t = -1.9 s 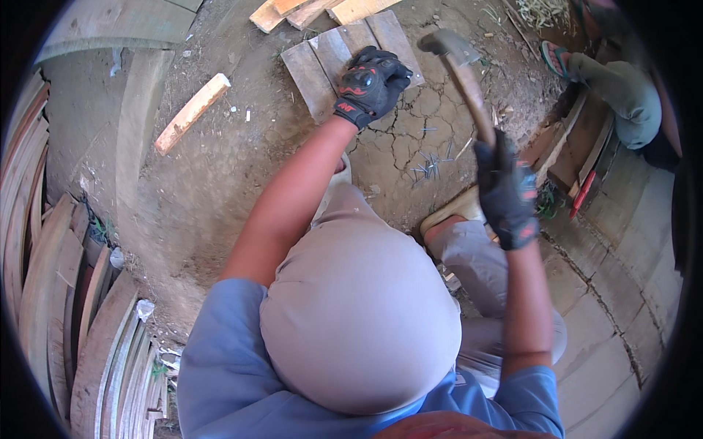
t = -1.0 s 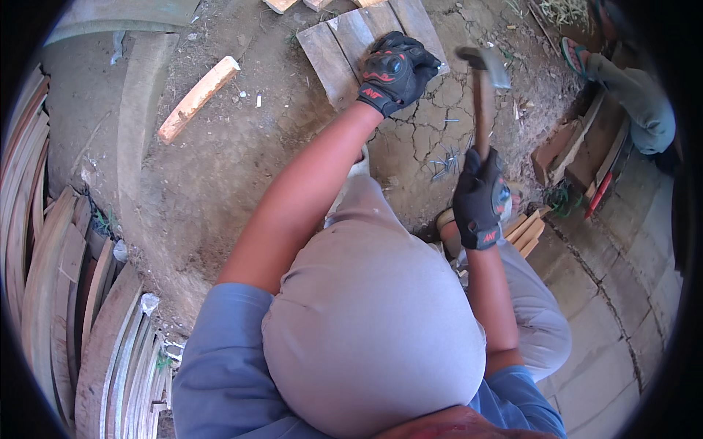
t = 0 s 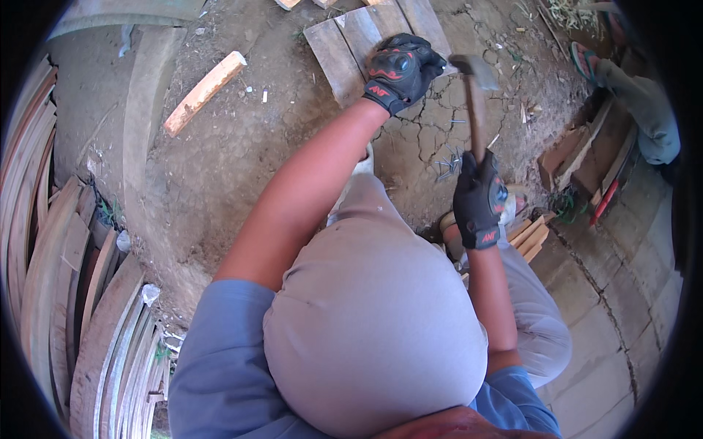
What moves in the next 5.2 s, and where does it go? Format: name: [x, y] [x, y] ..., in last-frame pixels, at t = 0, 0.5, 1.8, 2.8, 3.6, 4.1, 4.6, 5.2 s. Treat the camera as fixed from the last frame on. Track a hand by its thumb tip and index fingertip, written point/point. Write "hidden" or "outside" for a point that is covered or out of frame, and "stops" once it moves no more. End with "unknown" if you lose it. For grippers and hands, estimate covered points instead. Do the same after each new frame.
claw hammer with wooden handle: [476, 105] [511, 115] [514, 137] [473, 113] [489, 85] [455, 106] [473, 93] [453, 105]
left hand: [437, 69]/[439, 63] [403, 42]/[422, 27] [367, 31]/[375, 7] [367, 30]/[376, 7] [359, 26]/[366, 5] [366, 29]/[374, 7] [365, 34]/[371, 11] [369, 29]/[374, 6]
right hand: [466, 157]/[475, 154] [480, 160]/[487, 157] [466, 154]/[474, 150] [454, 146]/[461, 149] [473, 132]/[475, 136] [455, 145]/[462, 153] [461, 146]/[469, 152] [454, 148]/[462, 154]

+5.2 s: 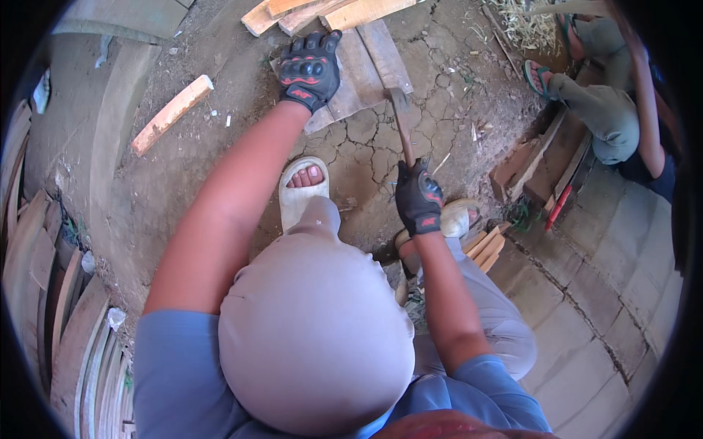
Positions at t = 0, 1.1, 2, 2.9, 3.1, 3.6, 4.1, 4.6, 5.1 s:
claw hammer with wooden handle: [403, 127] [524, 186] [527, 201] [528, 193] [525, 198] [525, 196] [524, 194] [516, 193] [424, 100]
left hand: [327, 56]/[334, 34] [322, 51]/[325, 34] [403, 172]/[412, 169] [414, 184]/[423, 179] [424, 164]/[436, 160] [353, 88]/[351, 82] [355, 93]/[355, 86] [358, 92]/[359, 85] [364, 98]/[364, 95]
right hand: [404, 167]/[413, 172] [540, 238]/[547, 223] [548, 237]/[548, 224] [549, 232]/[546, 222] [544, 239]/[543, 231] [544, 234]/[541, 223] [541, 233]/[540, 222] [534, 227]/[532, 228] [427, 166]/[437, 154]

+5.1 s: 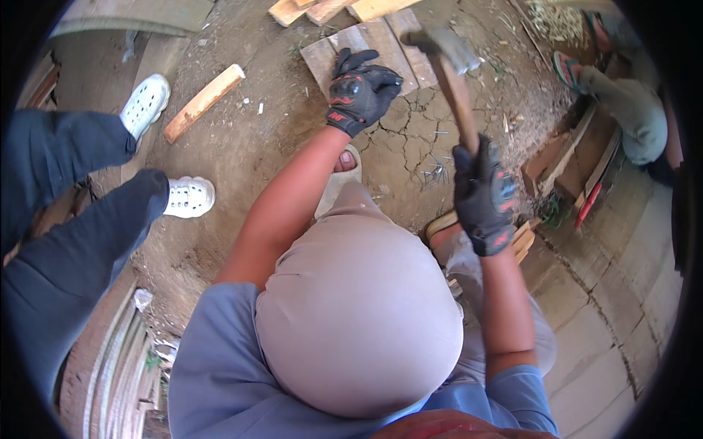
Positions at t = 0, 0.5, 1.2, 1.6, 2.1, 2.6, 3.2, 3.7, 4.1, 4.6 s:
claw hammer with wooden handle: [454, 88] [425, 117] [439, 120] [426, 118] [429, 113] [474, 100] [428, 117] [445, 107] [438, 102] [463, 90]
left hand: [394, 86]/[395, 83] [398, 89]/[396, 83] [394, 89]/[396, 84] [395, 86]/[396, 83] [356, 50]/[357, 27] stops
right hand: [458, 154]/[468, 142] [435, 166]/[444, 160] [439, 170]/[450, 166] [438, 165]/[449, 158] [435, 163]/[444, 160] [451, 158]/[462, 153] [431, 161]/[441, 162] [440, 153]/[448, 155] [436, 148]/[443, 152] [439, 153]/[442, 154]

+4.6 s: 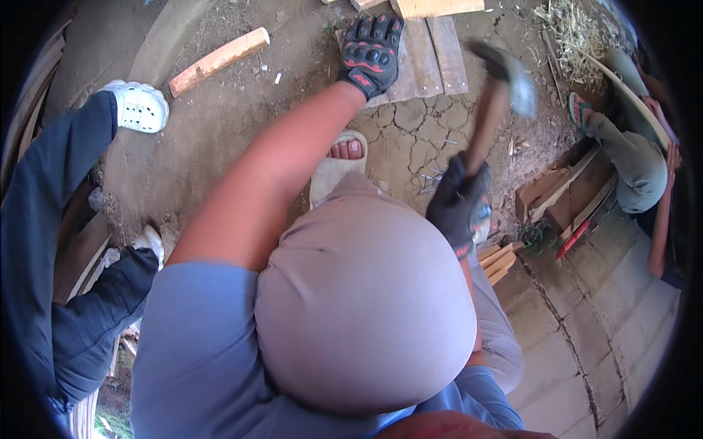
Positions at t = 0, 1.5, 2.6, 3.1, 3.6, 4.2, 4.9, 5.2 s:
claw hammer with wooden handle: [493, 108] [446, 122] [493, 126] [558, 231] [561, 219] stops
left hand: [392, 44]/[401, 18] [396, 45]/[403, 21] [395, 40]/[401, 17] [464, 114]/[481, 110] [443, 157]/[453, 163] [444, 162]/[453, 165] [450, 163]/[455, 168] [444, 163]/[453, 164]
right hand: [455, 160]/[456, 162] [441, 164]/[450, 171] [486, 180]/[497, 184] [565, 271]/[566, 266] [567, 260]/[568, 251] [566, 258]/[565, 255] [565, 255]/[564, 262] [563, 256]/[564, 247]

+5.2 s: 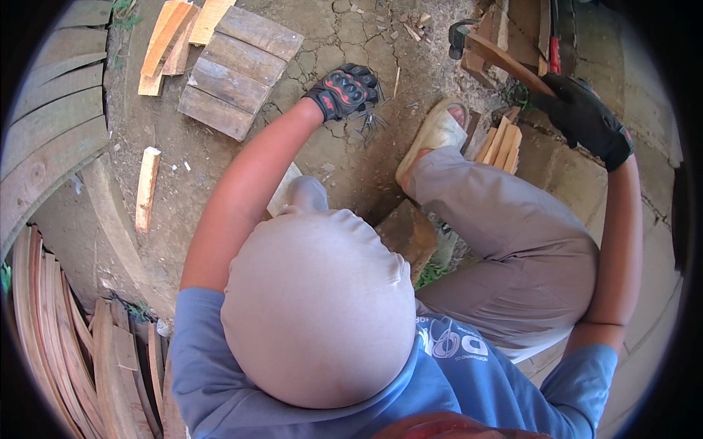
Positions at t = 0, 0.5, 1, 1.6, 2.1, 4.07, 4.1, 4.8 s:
claw hammer with wooden handle: [500, 59] [501, 61] [498, 61] [496, 60] [496, 61] [314, 63] [313, 67] [330, 51]
left hand: [364, 106]/[373, 99] [359, 108]/[362, 101] [340, 93]/[342, 86] [250, 88]/[245, 84] [252, 87]/[247, 82] [265, 86]/[262, 82] [266, 87]/[263, 82] [253, 97]/[252, 87]
right hand: [538, 98]/[536, 86] [540, 103]/[534, 88] [539, 99]/[538, 92] [537, 99]/[538, 97] [536, 98]/[536, 94] [332, 128]/[342, 118] [331, 130]/[342, 119] [350, 127]/[361, 112]

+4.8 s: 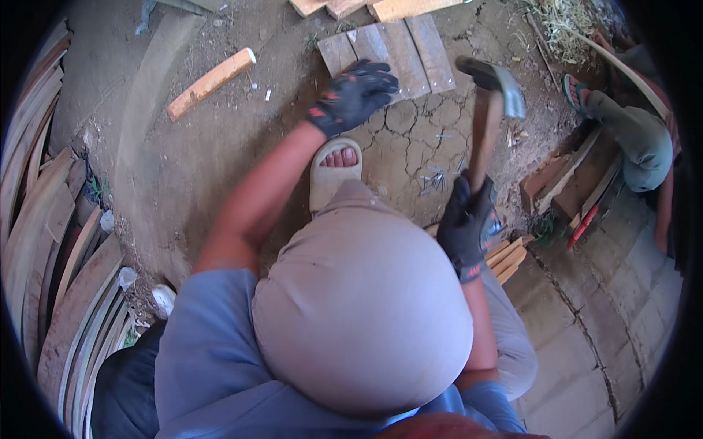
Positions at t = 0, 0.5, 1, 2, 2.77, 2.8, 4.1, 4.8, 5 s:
claw hammer with wooden handle: [487, 121] [452, 125] [440, 106] [436, 110] [428, 126] [430, 126] [492, 156] [474, 169] [424, 128]
left hand: [386, 93]/[393, 84] [343, 47]/[342, 27] [390, 49]/[369, 19] [392, 50]/[373, 21] [376, 41]/[377, 21] [379, 41]/[380, 22] [365, 43]/[367, 22] stops
right hand: [459, 181]/[470, 175] [443, 175]/[449, 177] [445, 156]/[453, 157] [442, 166]/[452, 165] [432, 176]/[441, 175] [430, 175]/[440, 174] [439, 180]/[448, 175] [421, 180]/[434, 174] [413, 172]/[423, 172]

